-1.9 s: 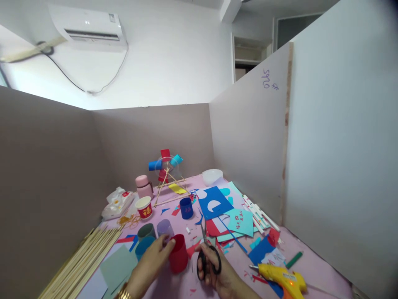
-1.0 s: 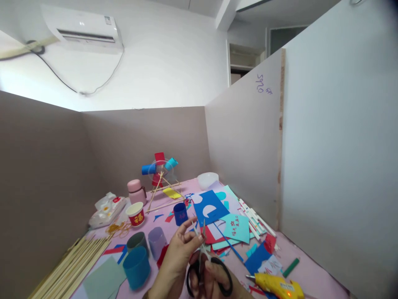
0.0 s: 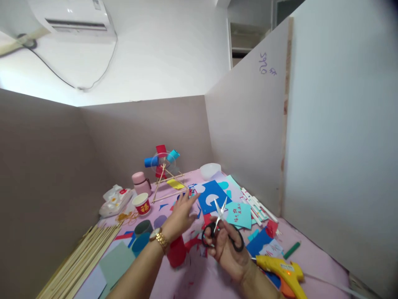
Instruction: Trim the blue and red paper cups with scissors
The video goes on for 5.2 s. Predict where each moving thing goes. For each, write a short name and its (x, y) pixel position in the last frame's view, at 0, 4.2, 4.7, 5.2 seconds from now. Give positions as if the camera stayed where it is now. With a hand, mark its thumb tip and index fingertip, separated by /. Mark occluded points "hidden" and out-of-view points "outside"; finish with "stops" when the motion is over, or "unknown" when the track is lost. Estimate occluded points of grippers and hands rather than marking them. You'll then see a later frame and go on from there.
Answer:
red paper cup: (176, 252) hidden (161, 264) (130, 274)
black-handled scissors: (221, 223) (204, 257) (222, 234) (179, 280)
right hand: (224, 221)/(213, 221) (189, 260)/(196, 246) (213, 228)/(212, 224) (178, 293)/(175, 269)

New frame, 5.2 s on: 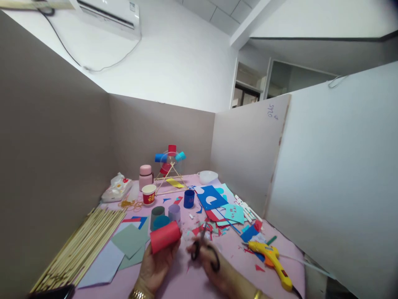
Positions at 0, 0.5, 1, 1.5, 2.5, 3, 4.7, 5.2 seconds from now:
red paper cup: (165, 237) (165, 238) (173, 245) (174, 244) (166, 242) (164, 240) (199, 251) (203, 252)
black-handled scissors: (203, 244) (196, 256) (240, 254) (222, 215) (218, 216) (204, 235) (218, 242) (221, 242)
left hand: (162, 236)/(168, 229) (164, 240)/(169, 228) (173, 245)/(176, 229) (175, 246)/(176, 231) (166, 243)/(170, 229) (165, 240)/(172, 226) unknown
right hand: (206, 249)/(198, 239) (196, 259)/(185, 257) (241, 251)/(231, 252) (223, 213)/(215, 213) (218, 214)/(211, 212) (209, 222)/(198, 223) (211, 241)/(202, 240) (212, 231)/(204, 234)

